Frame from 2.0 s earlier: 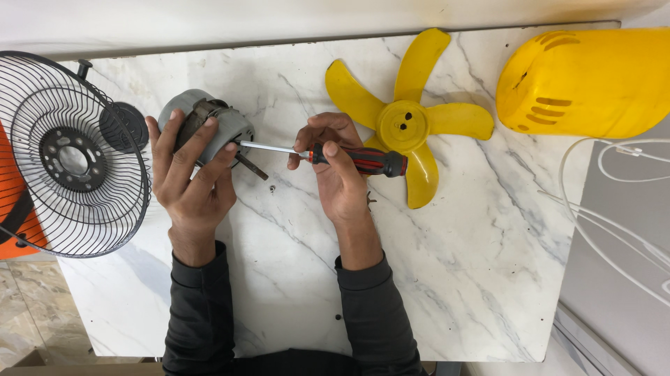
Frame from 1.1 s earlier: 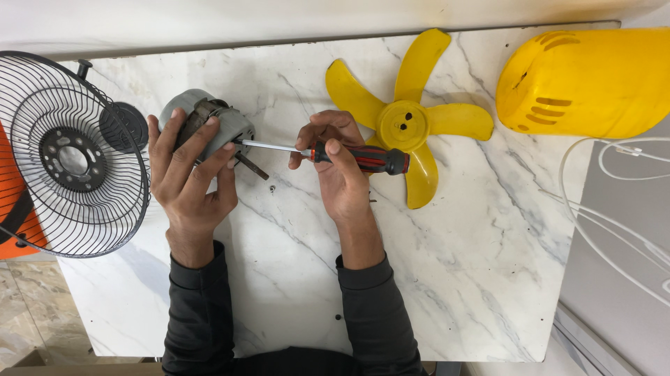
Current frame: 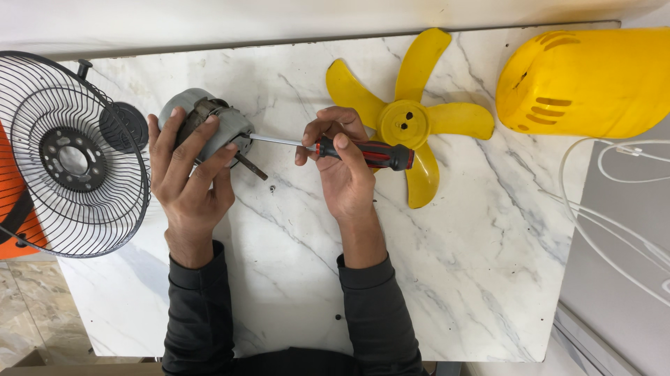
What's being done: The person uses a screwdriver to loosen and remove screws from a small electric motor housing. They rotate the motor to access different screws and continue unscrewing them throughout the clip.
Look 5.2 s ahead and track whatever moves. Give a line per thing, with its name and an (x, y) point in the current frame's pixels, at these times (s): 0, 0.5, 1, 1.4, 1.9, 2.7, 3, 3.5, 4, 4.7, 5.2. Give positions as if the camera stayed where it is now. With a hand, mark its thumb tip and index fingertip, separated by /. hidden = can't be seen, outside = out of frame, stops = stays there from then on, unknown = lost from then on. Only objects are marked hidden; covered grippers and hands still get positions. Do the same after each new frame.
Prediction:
red and black screwdriver: (337, 149) (338, 149) (345, 156) (339, 157) (336, 157) (333, 161) (332, 162) (331, 162) (330, 159) stops
small metal screw: (246, 135) (246, 135) (242, 152) (242, 147) (241, 142) hidden hidden hidden hidden hidden hidden
left hand: (229, 148)/(232, 155) (228, 150)/(232, 154) (227, 149)/(228, 151) (231, 148)/(231, 142) (231, 149)/(228, 141) (241, 148)/(230, 143) (240, 146)/(229, 141) (243, 146)/(232, 136) (238, 143)/(233, 139) (235, 143)/(232, 137) (228, 145)/(230, 133)
right hand: (343, 138)/(322, 119) (342, 138)/(323, 118) (353, 138)/(332, 122) (338, 139)/(323, 124) (331, 139)/(319, 122) (327, 147)/(315, 129) (317, 149)/(318, 120) (295, 163)/(333, 114) (338, 158)/(327, 123) (313, 165)/(345, 109) (315, 178)/(345, 139)

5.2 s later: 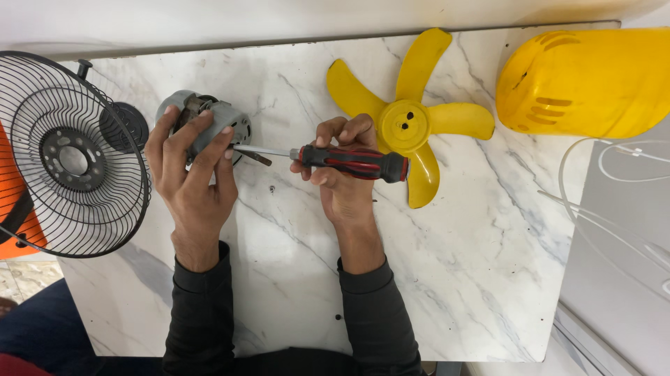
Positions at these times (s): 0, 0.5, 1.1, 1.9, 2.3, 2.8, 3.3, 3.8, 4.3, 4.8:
red and black screwdriver: (328, 158) (322, 148) stops
left hand: (227, 145)/(229, 133) (224, 142)/(225, 134) (225, 144)/(224, 135) (225, 143)/(225, 133) (220, 146)/(226, 135) (222, 144)/(224, 139) (218, 148)/(223, 142) (220, 146)/(224, 142) (224, 143)/(225, 144) (223, 142)/(219, 151)
right hand: (314, 178)/(345, 139) (316, 163)/(329, 131) (327, 160)/(338, 127) (341, 157)/(339, 131) (333, 162)/(343, 130) (324, 161)/(343, 132) (322, 166)/(338, 126) (330, 161)/(343, 130) (329, 163)/(342, 127) (327, 161)/(334, 125)

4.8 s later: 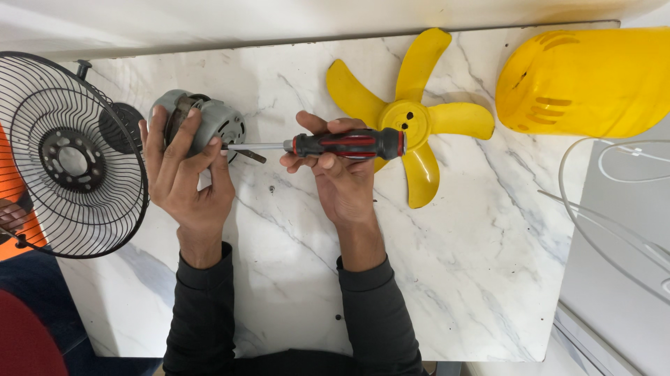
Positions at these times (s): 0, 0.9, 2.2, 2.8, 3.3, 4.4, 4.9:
red and black screwdriver: (322, 144) (337, 137) (333, 131) (334, 128) (340, 142) (324, 139) (314, 142)
small metal screw: hidden (229, 145) (236, 125) (240, 122) (240, 159) (232, 140) hidden
right hand: (325, 160)/(333, 124) (346, 140)/(352, 91) (348, 137)/(345, 96) (356, 134)/(345, 96) (362, 133)/(353, 101) (329, 137)/(331, 106) (317, 140)/(317, 110)

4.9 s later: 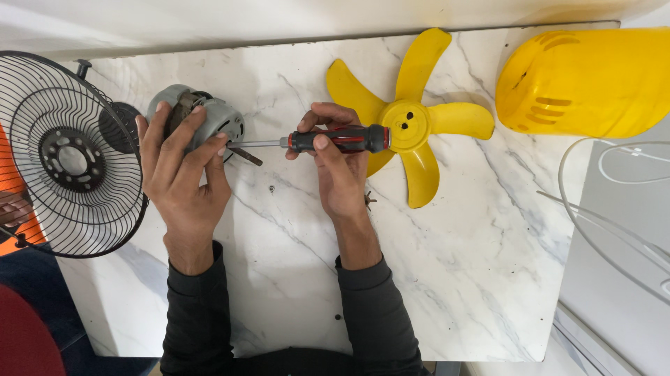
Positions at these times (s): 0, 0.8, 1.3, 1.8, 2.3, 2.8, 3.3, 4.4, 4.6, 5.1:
red and black screwdriver: (314, 141) (314, 141) (314, 141) (324, 141) (319, 146) (319, 139) (319, 132) (320, 134) (319, 128) (322, 140)
right hand: (317, 139)/(318, 108) (319, 141)/(320, 110) (320, 141)/(318, 112) (337, 139)/(333, 111) (323, 147)/(329, 120) (316, 152)/(365, 87) (339, 148)/(337, 117) (332, 140)/(350, 85) (337, 135)/(368, 84) (339, 138)/(339, 99)

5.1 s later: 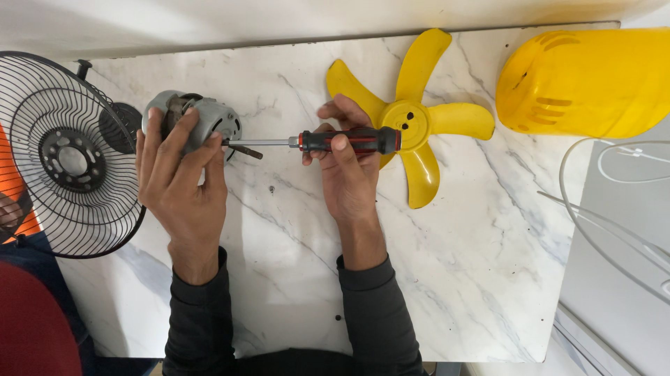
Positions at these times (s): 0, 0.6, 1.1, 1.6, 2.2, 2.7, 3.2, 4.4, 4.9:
red and black screwdriver: (321, 141) (313, 131) (324, 128) (320, 149) (301, 149) (294, 151) (276, 149) (285, 120) (285, 120)
left hand: (223, 142)/(220, 146) (224, 142)/(218, 138) (224, 144)/(216, 148) (218, 147)/(218, 143) (222, 149)/(216, 144) (221, 145)/(217, 146) (222, 149)/(219, 145) (228, 149)/(217, 152) (243, 155)/(220, 166)
right hand: (339, 139)/(339, 100) (322, 138)/(357, 87) (347, 125)/(379, 81) (311, 132)/(353, 89) (277, 141)/(310, 91) (270, 143)/(297, 93) (269, 149)/(272, 114) (260, 161)/(250, 142) (269, 157)/(255, 141)

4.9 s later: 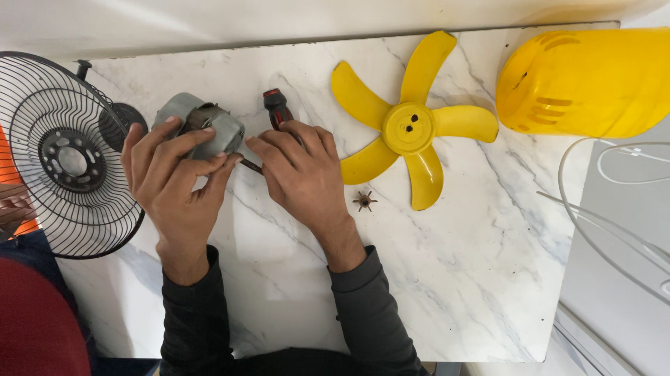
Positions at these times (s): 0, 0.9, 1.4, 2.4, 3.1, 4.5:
grey electric fan motor: (199, 127) (198, 129) (197, 129) (200, 134) (203, 148) (211, 153)
small metal screw: hidden (240, 159) (239, 164) (261, 147) (234, 167) (224, 169)
left hand: (241, 155)/(218, 166) (243, 160)/(232, 164) (240, 158)/(234, 161) (243, 151)/(186, 110) (183, 139)/(158, 110) (200, 176)/(171, 170)
right hand: (267, 158)/(253, 141) (247, 170)/(247, 150) (237, 175)/(248, 155) (266, 151)/(271, 148) (238, 172)/(243, 166) (230, 179)/(235, 169)

